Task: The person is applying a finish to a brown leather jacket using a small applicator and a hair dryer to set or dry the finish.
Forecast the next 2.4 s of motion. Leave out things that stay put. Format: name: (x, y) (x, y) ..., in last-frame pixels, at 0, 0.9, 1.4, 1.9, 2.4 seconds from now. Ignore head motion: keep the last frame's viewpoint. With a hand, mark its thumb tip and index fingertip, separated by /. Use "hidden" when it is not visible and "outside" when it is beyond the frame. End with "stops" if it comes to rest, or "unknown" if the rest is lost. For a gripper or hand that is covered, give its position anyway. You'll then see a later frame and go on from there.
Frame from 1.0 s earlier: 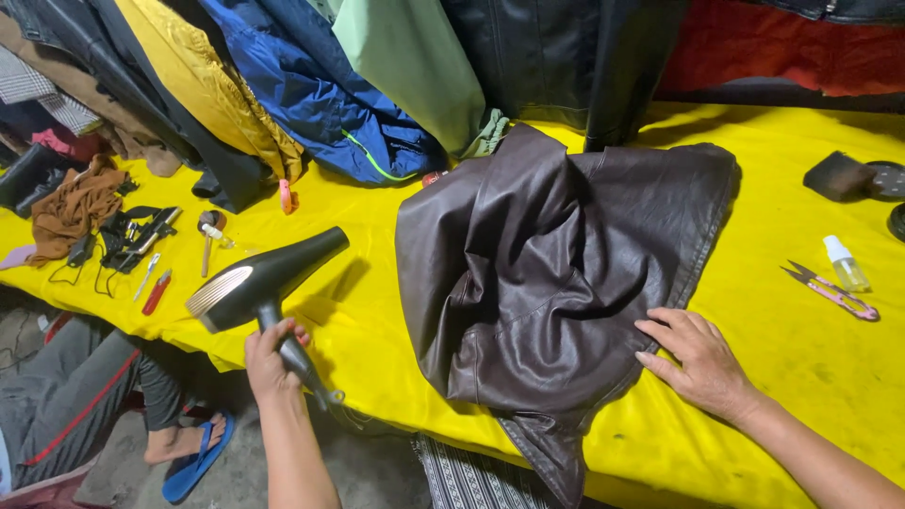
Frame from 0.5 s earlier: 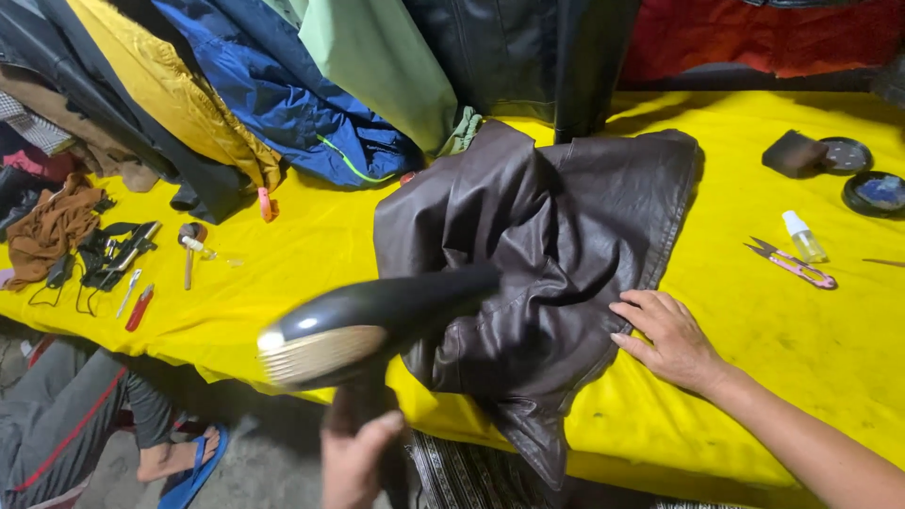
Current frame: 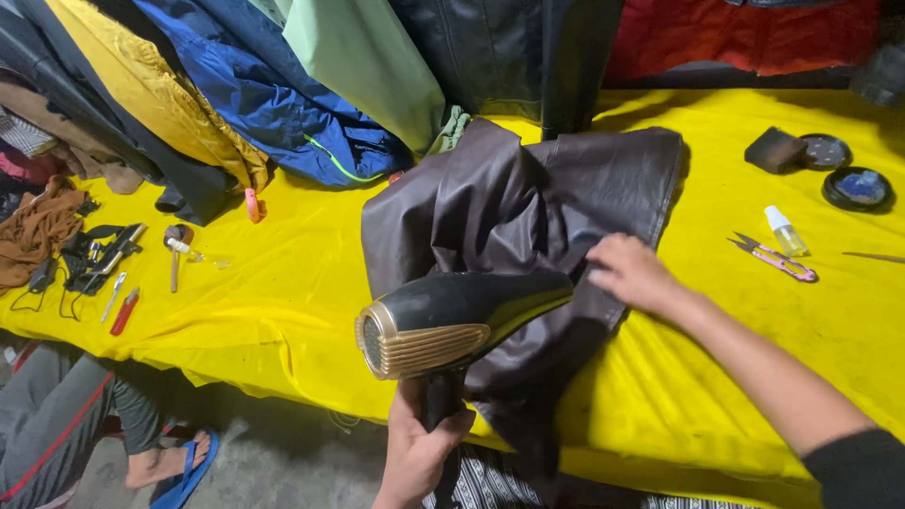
black and gold hair dryer: (455, 324) (447, 339) (464, 346) (455, 369) (228, 293)
left hand: (468, 414)/(443, 360) (459, 416)/(449, 377) (474, 427)/(457, 387) (462, 451)/(436, 404) (225, 333)/(243, 331)
right hand: (591, 273)/(585, 263) (566, 249)/(561, 225) (600, 255)/(600, 227) (582, 308)/(570, 271) (550, 411)/(523, 364)

